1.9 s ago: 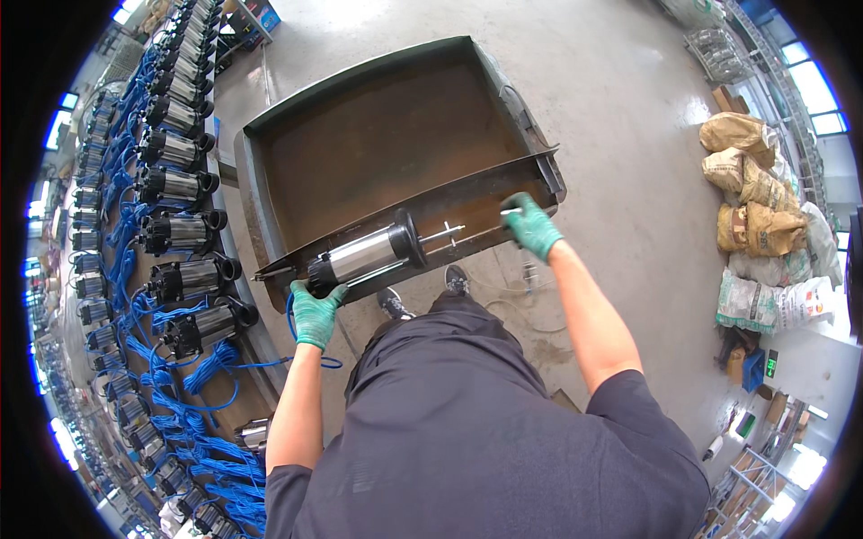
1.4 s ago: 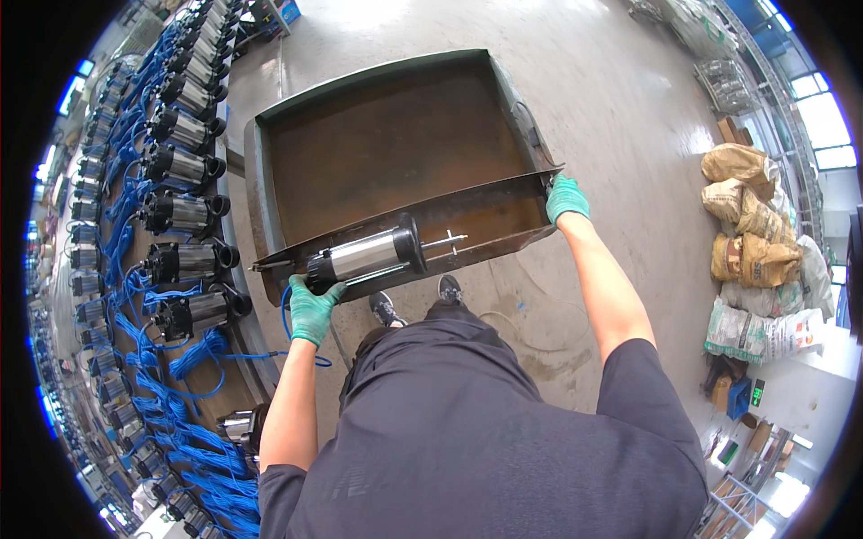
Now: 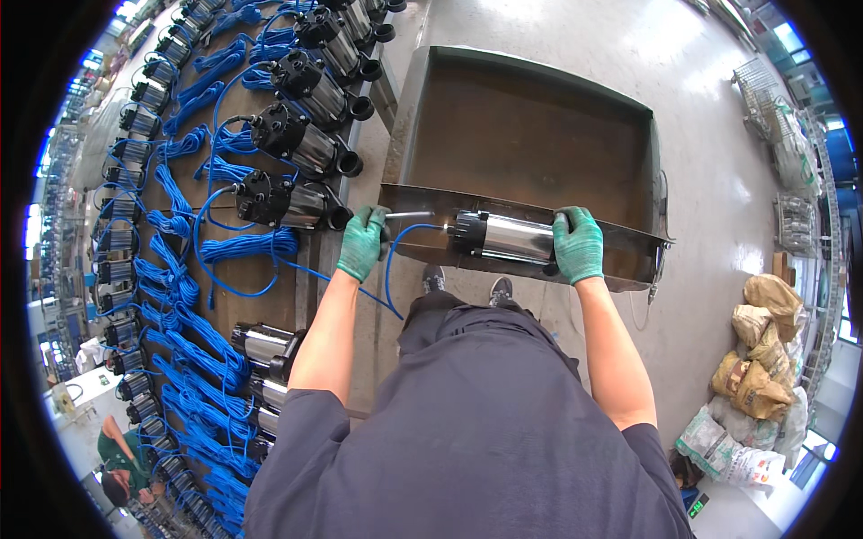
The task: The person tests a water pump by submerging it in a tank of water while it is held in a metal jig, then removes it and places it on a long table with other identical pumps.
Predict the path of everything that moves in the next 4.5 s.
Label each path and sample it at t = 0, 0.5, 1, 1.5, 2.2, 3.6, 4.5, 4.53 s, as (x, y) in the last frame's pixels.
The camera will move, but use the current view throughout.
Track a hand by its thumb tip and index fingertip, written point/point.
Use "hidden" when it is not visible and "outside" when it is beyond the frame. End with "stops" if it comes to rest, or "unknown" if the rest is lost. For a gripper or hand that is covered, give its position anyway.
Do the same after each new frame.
steel and black water pump with blue cable: (512, 239) (512, 237) (515, 239) (517, 240) (511, 240) (488, 230) stops
metal T-handle tube fitting: (406, 214) (422, 228) (429, 226) (424, 225) (426, 222) (417, 221) stops
left hand: (385, 209)/(391, 216) (404, 218)/(409, 231) (417, 220)/(423, 213) (417, 234)/(420, 222) (409, 230)/(415, 215) (398, 234)/(395, 227) stops

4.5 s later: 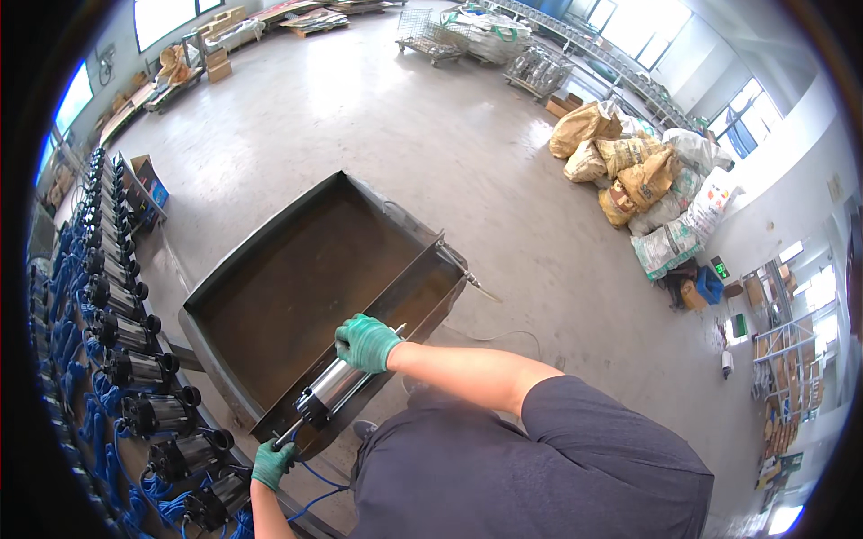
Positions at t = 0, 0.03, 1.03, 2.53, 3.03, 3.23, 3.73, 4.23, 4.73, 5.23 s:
metal air nozzle with hose: (454, 260) (454, 260) (461, 256) (282, 460) (282, 458) (281, 458) (271, 462) (378, 367) (491, 245) (449, 258)
left hand: (291, 446)/(288, 446) (292, 447)/(291, 451) (278, 457)/(262, 451) (259, 444)/(275, 448) (264, 437)/(281, 444) (266, 437)/(282, 444) (254, 447)/(266, 449) (326, 355)/(331, 351) (286, 457)/(286, 456) (323, 474)/(317, 474)
right hand: (339, 347)/(345, 344) (339, 347)/(345, 344) (460, 268)/(467, 268) (341, 354)/(339, 350) (341, 353)/(339, 351) (342, 354)/(340, 351) (340, 360)/(337, 352) (410, 385)/(403, 373) (506, 269)/(508, 256) (458, 276)/(460, 265)

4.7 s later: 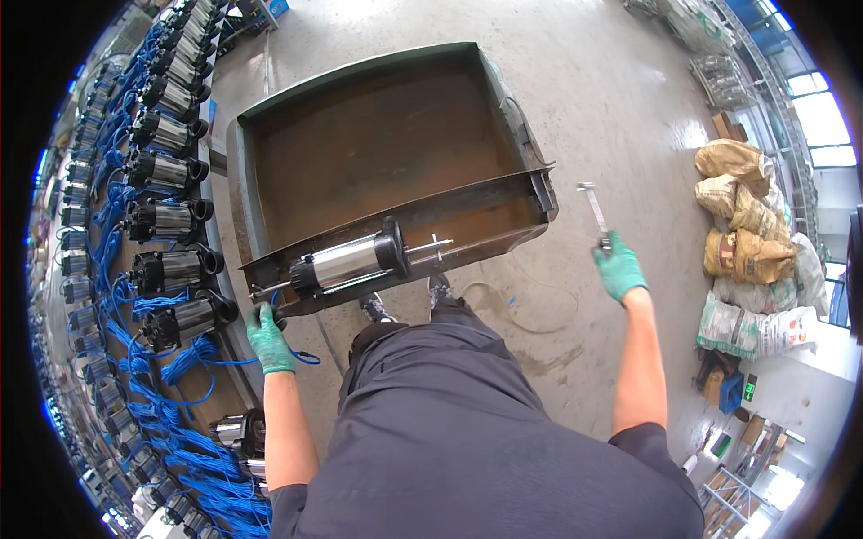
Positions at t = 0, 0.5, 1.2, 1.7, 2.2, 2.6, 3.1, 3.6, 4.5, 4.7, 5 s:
steel and black water pump with blue cable: (347, 261) (347, 261) (349, 262) (368, 163) (377, 167) (363, 168) stops
metal air nozzle with hose: (596, 216) (546, 198) (537, 176) stops
left hand: (265, 304)/(266, 303) (295, 333)/(290, 328) (263, 378)/(275, 353) (248, 273)/(249, 258) (287, 217)/(285, 226) (286, 218)/(284, 231) stops
right hand: (594, 250)/(604, 238) (543, 222)/(551, 212) (398, 233)/(382, 222) (444, 131)/(432, 121) (411, 143)/(407, 138) (394, 150)/(392, 145) (411, 138)/(403, 132) (486, 151)/(492, 151) (482, 153)/(491, 159) stops

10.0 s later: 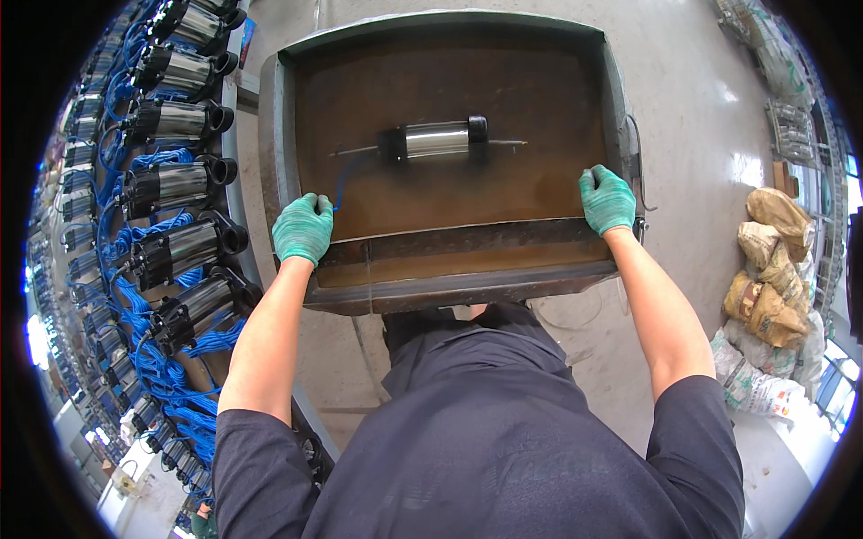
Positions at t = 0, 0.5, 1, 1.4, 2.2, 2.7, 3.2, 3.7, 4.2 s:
steel and black water pump with blue cable: (434, 139) (434, 139) (444, 144) (441, 147) (415, 162) (401, 166) (404, 166) (412, 165) (402, 172)
left hand: (323, 196)/(316, 209) (410, 152)/(406, 143) (474, 115)/(472, 117) (465, 138)/(451, 131) (434, 169)/(428, 164) (418, 184)/(416, 182) (420, 182)/(416, 185) (426, 174)/(423, 174) (400, 192)/(373, 225)
right hand: (586, 171)/(592, 179) (585, 172)/(589, 180) (583, 173)/(584, 182) (582, 173)/(582, 181) (581, 172)/(581, 179) (580, 170)/(582, 177) (580, 170)/(580, 176) (579, 170)/(579, 177) (510, 227)/(515, 184)

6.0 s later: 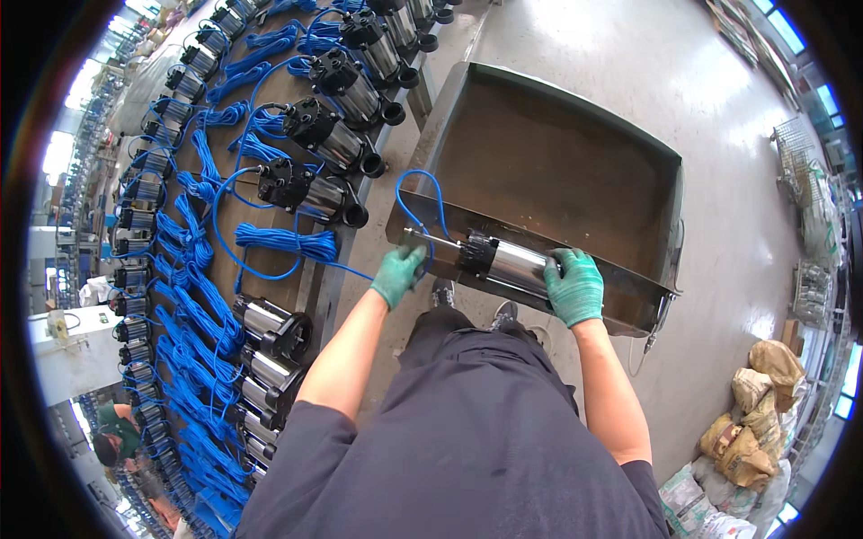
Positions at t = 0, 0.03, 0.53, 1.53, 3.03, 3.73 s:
metal T-handle tube fitting: (431, 239) (431, 239) (436, 239) (443, 239) (456, 240) (454, 240)
left hand: (424, 252)/(426, 252) (422, 260)/(423, 260) (433, 246)/(435, 255) (425, 233)/(428, 228) (448, 223)/(444, 237) (440, 225)/(440, 229)

